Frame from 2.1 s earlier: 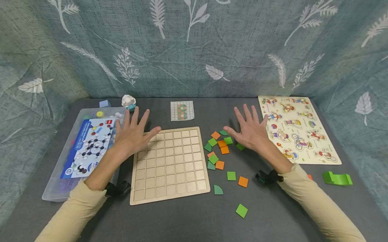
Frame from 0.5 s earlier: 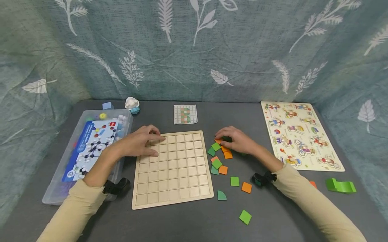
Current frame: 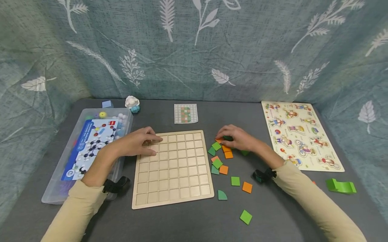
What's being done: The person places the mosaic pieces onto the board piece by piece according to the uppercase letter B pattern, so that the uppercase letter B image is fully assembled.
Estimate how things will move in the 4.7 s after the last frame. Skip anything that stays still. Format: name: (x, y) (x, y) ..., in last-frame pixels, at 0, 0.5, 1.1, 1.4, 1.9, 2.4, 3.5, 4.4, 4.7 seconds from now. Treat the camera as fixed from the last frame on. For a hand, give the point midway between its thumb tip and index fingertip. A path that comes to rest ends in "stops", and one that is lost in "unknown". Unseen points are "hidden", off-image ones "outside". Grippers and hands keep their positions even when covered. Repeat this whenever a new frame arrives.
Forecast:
orange square tile: (219, 141) (214, 139) (196, 145) (183, 150) (164, 148) stops
right hand: (211, 141) (205, 140) (187, 146) (174, 150) (156, 149) (155, 149) (228, 148) (235, 153) (235, 154)

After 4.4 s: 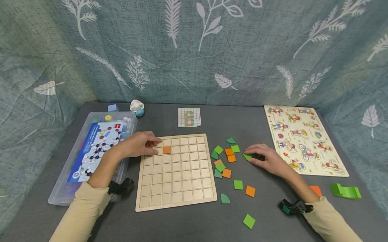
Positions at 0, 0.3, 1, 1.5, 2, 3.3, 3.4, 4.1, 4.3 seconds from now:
light green square tile: (247, 156) (248, 156) (242, 146) (227, 143) (205, 145) (176, 149) stops
right hand: (238, 156) (238, 157) (233, 148) (218, 145) (197, 145) (166, 151) (167, 151) (219, 142) (219, 140)

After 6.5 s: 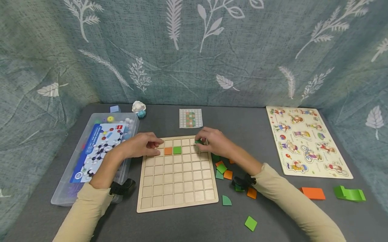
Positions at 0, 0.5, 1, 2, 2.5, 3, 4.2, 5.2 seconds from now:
dark green quarter-circle tile: (199, 142) (189, 143) (185, 144) (184, 147) (184, 149) stops
light green square tile: (237, 150) (237, 150) (237, 150) (237, 150) (237, 150) (237, 150) (237, 150) (210, 151)
right hand: (189, 143) (177, 146) (174, 146) (176, 145) (176, 149) (189, 146) (229, 151) (202, 154)

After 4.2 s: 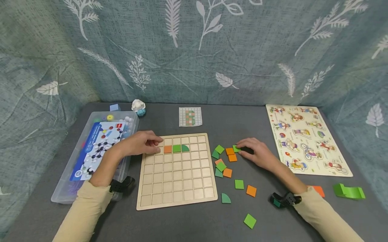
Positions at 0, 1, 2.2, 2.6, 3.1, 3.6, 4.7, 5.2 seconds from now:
light green square tile: (236, 149) (209, 149) (167, 158) stops
right hand: (229, 150) (202, 152) (161, 159) (160, 160) (165, 163) (216, 158) (219, 153) (218, 153)

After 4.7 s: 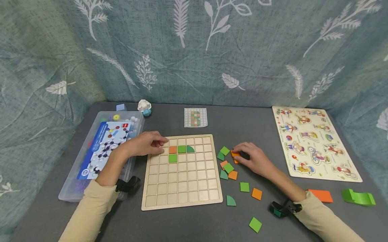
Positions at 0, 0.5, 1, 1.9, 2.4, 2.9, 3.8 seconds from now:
orange square tile: (235, 154) (235, 153) (225, 155) (190, 157) stops
right hand: (224, 154) (223, 154) (215, 155) (180, 160) (181, 160) (192, 157) (229, 159)

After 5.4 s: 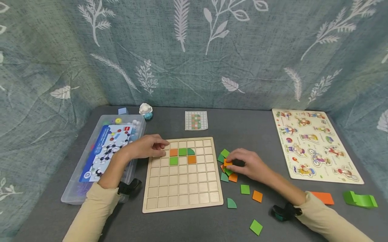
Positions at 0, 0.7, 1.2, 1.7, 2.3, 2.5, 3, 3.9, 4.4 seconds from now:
orange square tile: (228, 163) (181, 169) (174, 170) stops
light green square tile: (225, 153) (225, 153) (225, 153) (225, 153) (225, 153) (225, 153) (225, 154) (225, 154) (207, 158)
right hand: (218, 164) (173, 170) (166, 170) (165, 171) (191, 164) (210, 157) (216, 153) (217, 154) (199, 158)

